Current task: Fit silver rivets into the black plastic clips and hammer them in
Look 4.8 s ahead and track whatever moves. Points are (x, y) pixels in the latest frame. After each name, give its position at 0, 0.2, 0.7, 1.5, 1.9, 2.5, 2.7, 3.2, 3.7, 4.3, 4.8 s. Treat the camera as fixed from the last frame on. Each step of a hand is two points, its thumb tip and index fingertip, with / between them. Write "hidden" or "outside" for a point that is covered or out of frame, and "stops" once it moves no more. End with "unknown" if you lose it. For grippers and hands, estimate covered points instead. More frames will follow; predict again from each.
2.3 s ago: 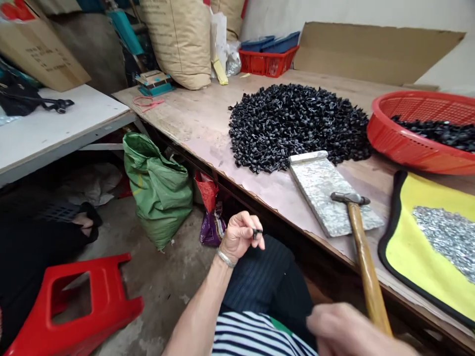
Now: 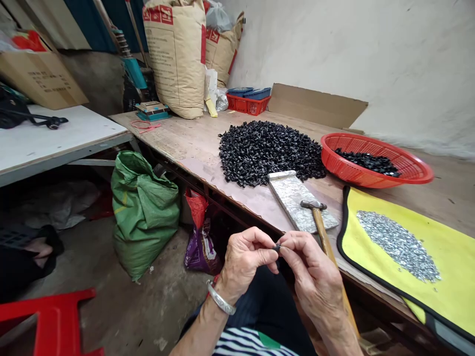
wooden-handled hammer: (329, 253) (329, 253) (329, 253) (329, 253) (329, 253) (339, 245) (339, 244) (329, 230) (325, 231) (347, 216) (321, 229)
black plastic clip: (276, 248) (278, 248) (285, 264) (291, 255) (298, 233) (294, 212) (293, 212) (291, 209) stops
left hand: (281, 253)/(274, 249) (281, 253)/(276, 251) (289, 266)/(283, 263) (296, 256)/(288, 256) (299, 235)/(290, 236) (294, 211)/(291, 207) (293, 211)/(291, 207) stops
right hand: (286, 246)/(285, 256) (284, 245)/(286, 256) (289, 259)/(289, 265) (295, 249)/(296, 256) (318, 232)/(312, 233) (327, 242)/(336, 247) (334, 237)/(339, 249) (331, 236)/(326, 236) (332, 234)/(328, 239) (337, 229)/(333, 217) (333, 234)/(328, 225)

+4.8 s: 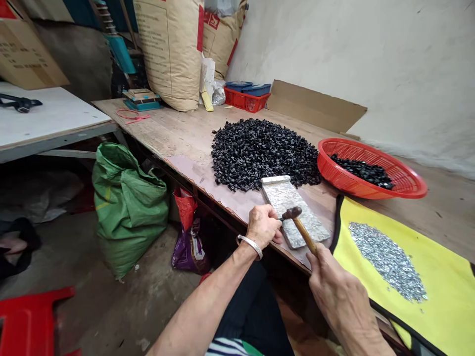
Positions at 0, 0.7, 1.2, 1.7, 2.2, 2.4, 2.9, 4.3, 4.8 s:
wooden-handled hammer: (312, 245) (310, 244) (326, 243) (319, 240) (327, 251) stops
black plastic clip: (281, 219) (280, 219) (281, 223) (272, 248) (287, 266) (288, 271) (293, 293) hidden hidden
left hand: (280, 224)/(279, 221) (280, 225)/(279, 221) (282, 226)/(279, 223) (269, 247)/(263, 249) (288, 271)/(276, 268) (286, 275)/(279, 278) (289, 293)/(282, 291) (224, 183)/(224, 180) (228, 191)/(226, 189)
right hand: (324, 254)/(319, 242) (321, 255)/(316, 240) (318, 240)/(314, 238) (311, 245)/(305, 253) (298, 257)/(289, 275) (293, 265)/(287, 277) (301, 294)/(300, 297) (282, 224)/(279, 228) (242, 184)/(245, 185)

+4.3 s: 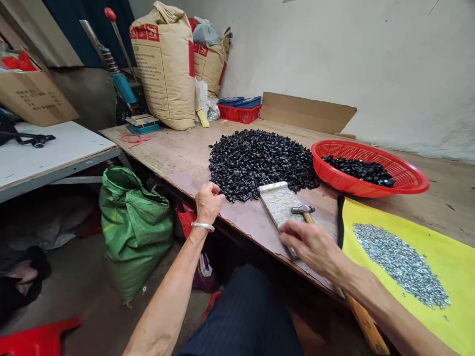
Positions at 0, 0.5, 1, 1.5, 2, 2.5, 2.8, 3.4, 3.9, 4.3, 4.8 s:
black plastic clip: hidden (243, 201) (283, 219) (298, 255) (304, 283) (278, 268) (279, 263) (298, 284) (287, 284) (283, 288) (281, 291)
small silver rivet: hidden hidden hidden hidden hidden hidden hidden (315, 290) (293, 285) (287, 288) (284, 290)
left hand: (223, 196)/(222, 193) (227, 203)/(225, 202) (246, 197)/(243, 197) (293, 246)/(293, 252) (304, 282)/(298, 279) (279, 264)/(274, 265) (284, 265)/(275, 256) (307, 291)/(292, 279) (296, 291)/(284, 282) (292, 294)/(280, 286) (288, 298)/(280, 289)
right hand: (282, 233)/(280, 237) (240, 195)/(243, 196) (287, 218)/(293, 223) (304, 250)/(308, 250) (301, 305)/(292, 297) (397, 266)/(397, 275) (397, 267)/(404, 280) (321, 297)/(323, 311) (296, 286)/(302, 300) (288, 288)/(294, 294) (288, 296)/(295, 297)

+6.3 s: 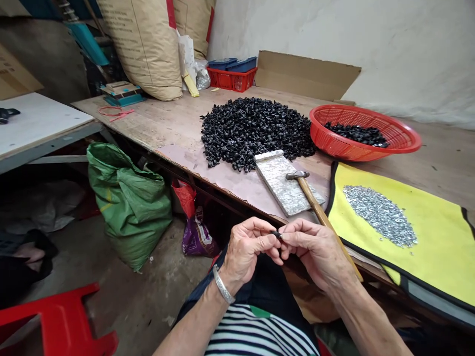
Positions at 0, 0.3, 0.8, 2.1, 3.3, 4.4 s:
wooden-handled hammer: (318, 211) (318, 211) (319, 212) (328, 212) (329, 210) (312, 211)
black plastic clip: (276, 234) (277, 236) (276, 214) (277, 197) (276, 195) (259, 225)
small silver rivet: (280, 234) (281, 236) (280, 214) hidden hidden hidden
left hand: (279, 237)/(275, 233) (283, 239)/(276, 234) (283, 216)/(274, 215) (282, 201)/(277, 197) (279, 201)/(276, 197) (256, 229)/(250, 225)
right hand: (282, 235)/(286, 237) (284, 234)/(287, 237) (313, 215)/(323, 216) (329, 224)/(324, 215) (322, 224)/(323, 212) (313, 211)/(314, 217)

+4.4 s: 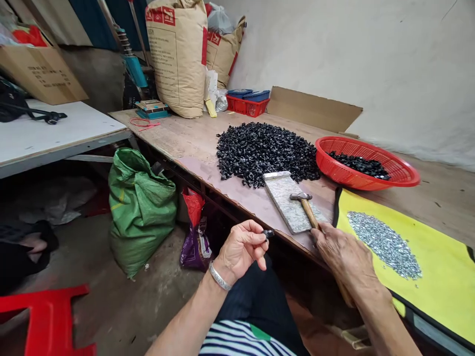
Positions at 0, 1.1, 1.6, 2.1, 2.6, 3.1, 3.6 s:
wooden-handled hammer: (317, 229) (326, 236) (323, 232) (317, 227) (320, 227) (319, 228) (312, 222)
black plastic clip: (269, 233) (281, 212) (283, 209) (282, 209) (283, 209) (279, 209) (266, 224)
left hand: (266, 236)/(260, 233) (284, 219)/(281, 216) (282, 215)/(280, 211) (282, 214)/(282, 210) (282, 213)/(283, 210) (281, 212)/(277, 210) (264, 223)/(260, 226)
right hand: (318, 229)/(319, 235) (317, 233)/(323, 243) (321, 241)/(319, 239) (327, 235)/(322, 229) (320, 236)/(317, 225) (312, 225)/(312, 225) (309, 226)/(306, 230)

